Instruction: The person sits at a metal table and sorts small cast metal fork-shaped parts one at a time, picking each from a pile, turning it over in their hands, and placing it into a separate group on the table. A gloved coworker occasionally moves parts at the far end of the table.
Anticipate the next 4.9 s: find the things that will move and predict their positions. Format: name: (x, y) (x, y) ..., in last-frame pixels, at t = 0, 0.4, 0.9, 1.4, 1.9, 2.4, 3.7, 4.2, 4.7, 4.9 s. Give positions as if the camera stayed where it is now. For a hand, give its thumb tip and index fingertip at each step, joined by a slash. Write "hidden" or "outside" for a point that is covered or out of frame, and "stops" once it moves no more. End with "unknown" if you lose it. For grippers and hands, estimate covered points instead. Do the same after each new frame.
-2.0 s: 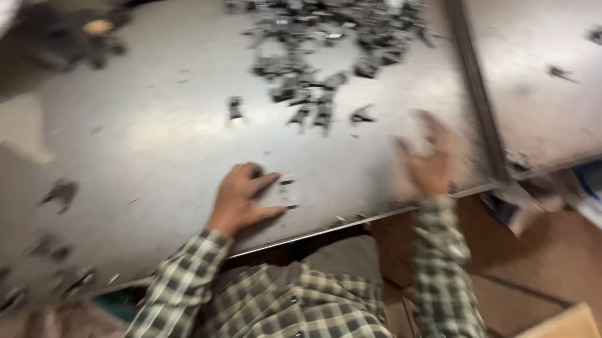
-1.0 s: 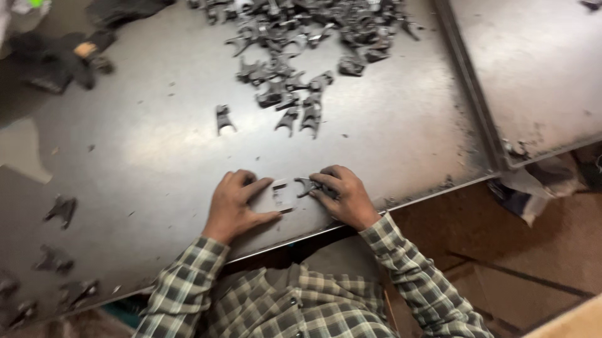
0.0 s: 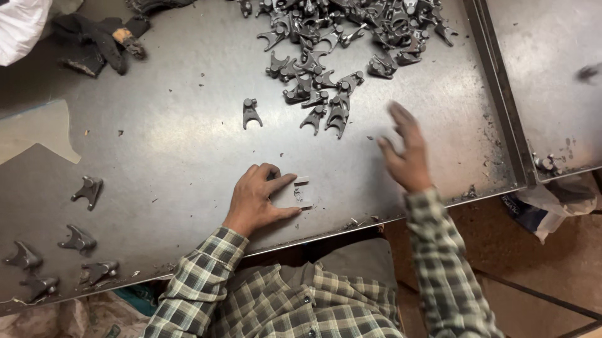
cast metal fork: (339, 111) (341, 142) (319, 188) (321, 191) (579, 4) hidden hidden hidden hidden hidden
cast metal fork: (336, 123) (336, 123) (336, 123) (336, 123) (336, 123) (340, 167) hidden hidden hidden hidden
cast metal fork: (314, 118) (314, 118) (314, 118) (314, 118) (314, 118) (314, 118) (334, 140) (314, 187) stops
right hand: (380, 140)/(392, 106) (346, 143)/(349, 129) (329, 196)/(325, 181) (332, 198)/(327, 184) (376, 137)/(385, 108) (341, 173)/(341, 157) (331, 151)/(331, 138) (325, 194)/(323, 180) stops

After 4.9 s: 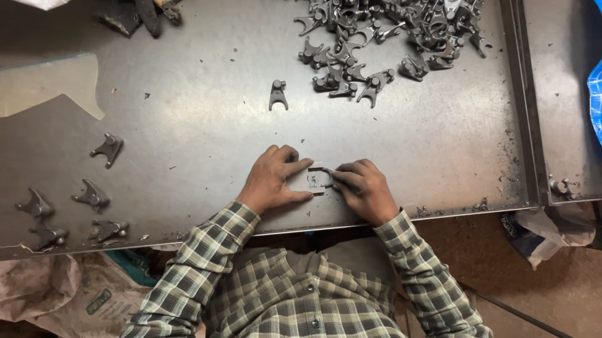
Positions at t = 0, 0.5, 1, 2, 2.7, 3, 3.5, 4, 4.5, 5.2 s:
cast metal fork: (327, 177) (270, 151) (126, 142) stops
cast metal fork: (277, 95) (277, 95) (313, 130) (486, 163) hidden hidden hidden hidden hidden hidden
cast metal fork: (343, 90) (343, 90) (343, 90) (343, 90) (350, 142) (338, 180) (332, 179) (343, 175) (335, 178) hidden
cast metal fork: hidden hidden hidden hidden (327, 82) (327, 82) (327, 82) (327, 82) (327, 82) (316, 60)
right hand: (337, 185)/(335, 173) (311, 164)/(306, 134) (315, 129)/(311, 119) (484, 164)/(500, 141) (354, 149)/(356, 133) (343, 190)/(345, 173) (337, 188)/(339, 172) (348, 180)/(350, 165) (345, 184)/(344, 169) (285, 56)/(304, 15)

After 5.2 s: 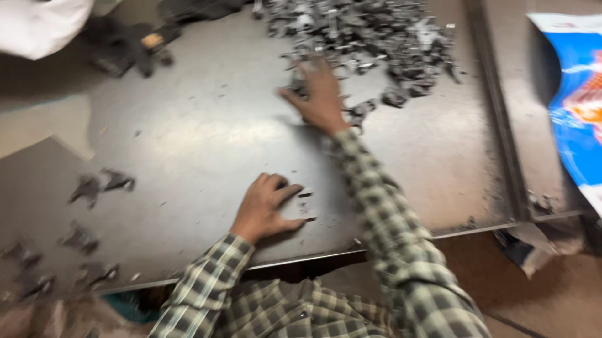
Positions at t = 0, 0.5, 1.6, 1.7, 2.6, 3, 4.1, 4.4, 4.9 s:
cast metal fork: (301, 88) (332, 128) (327, 197) (315, 199) hidden hidden hidden hidden hidden
cast metal fork: hidden hidden hidden hidden (365, 199) (343, 204) (315, 201) (370, 226) (578, 154)
cast metal fork: hidden hidden hidden hidden (364, 185) (364, 185) (364, 185) (364, 185) (343, 193)
right hand: (271, 87)/(288, 49) (304, 148)/(305, 127) (329, 203)/(327, 193) (322, 204)/(318, 194) (362, 204)/(372, 194) (348, 202)/(354, 203) (322, 207)/(322, 192) (378, 227)/(375, 213) (344, 196)/(347, 187)

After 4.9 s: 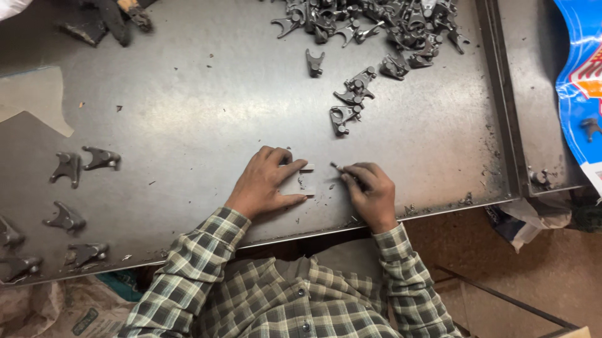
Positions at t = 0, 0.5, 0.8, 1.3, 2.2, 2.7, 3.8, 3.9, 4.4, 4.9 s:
cast metal fork: (343, 173) (327, 179) (316, 180) (539, 136) hidden hidden hidden hidden hidden hidden
cast metal fork: (339, 120) (339, 120) (339, 120) (339, 120) (320, 180) (541, 137) hidden hidden hidden hidden
cast metal fork: (350, 113) (350, 113) (350, 113) (350, 113) (350, 113) (350, 113) (335, 180) (387, 175) hidden hidden
cast metal fork: (350, 96) (350, 96) (350, 96) (350, 96) (350, 96) (350, 96) (350, 96) (350, 96) (350, 98) (331, 175)
right hand: (344, 175)/(347, 166) (331, 185)/(334, 169) (324, 188)/(326, 172) (473, 160)/(506, 146) (330, 188)/(328, 172) (479, 163)/(508, 138) (340, 183)/(341, 170) (383, 186)/(385, 167) (346, 108)/(360, 92) (337, 184)/(333, 169)

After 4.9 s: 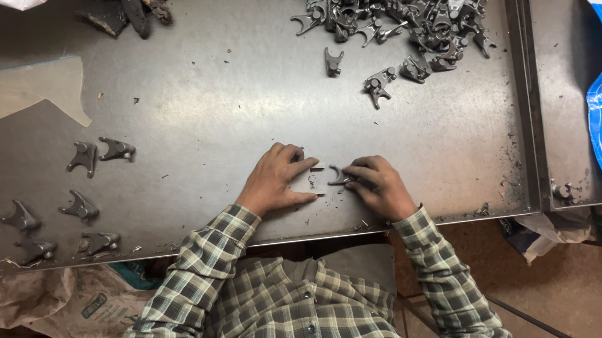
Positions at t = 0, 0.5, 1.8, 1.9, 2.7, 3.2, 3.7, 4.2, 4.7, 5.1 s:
cast metal fork: (344, 177) (455, 174) hidden hidden hidden hidden hidden hidden hidden hidden
cast metal fork: (375, 90) (375, 90) (332, 178) (332, 176) hidden hidden hidden hidden hidden hidden
cast metal fork: (386, 77) (386, 77) (386, 77) (386, 77) (386, 77) (363, 156) (350, 183) hidden hidden hidden
bunch of cast metal forks: hidden hidden hidden hidden hidden hidden hidden (367, 2) (335, 8) (328, 42)
right hand: (349, 186)/(346, 171) (432, 175)/(427, 159) (336, 184)/(337, 169) (334, 184)/(334, 169) (436, 156)/(462, 129) (360, 162)/(364, 147) (351, 186)/(351, 176) (454, 101)/(447, 85) outside unknown

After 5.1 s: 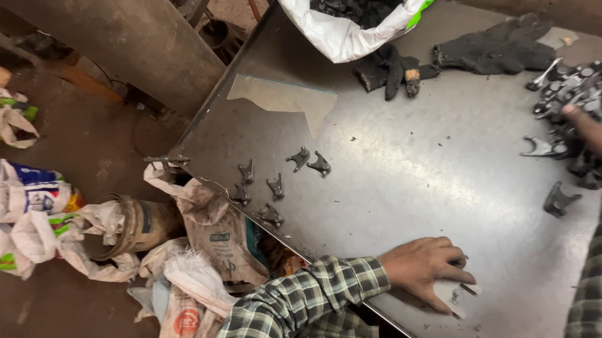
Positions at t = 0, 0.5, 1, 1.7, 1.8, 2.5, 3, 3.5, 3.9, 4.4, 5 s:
bunch of cast metal forks: (566, 175) (525, 209) (559, 258) stops
cast metal fork: hidden hidden (501, 296) (500, 325) (499, 323) outside hidden hidden hidden hidden hidden
cast metal fork: hidden hidden hidden (561, 294) (561, 294) (561, 294) (576, 309) (507, 331) (491, 322) hidden hidden
cast metal fork: hidden hidden hidden hidden hidden hidden hidden (554, 295) (554, 295) (554, 295) (497, 323)
left hand: (453, 317)/(476, 284) (441, 306)/(466, 278) (445, 306)/(469, 275) (443, 306)/(467, 274) (445, 308)/(468, 275) stops

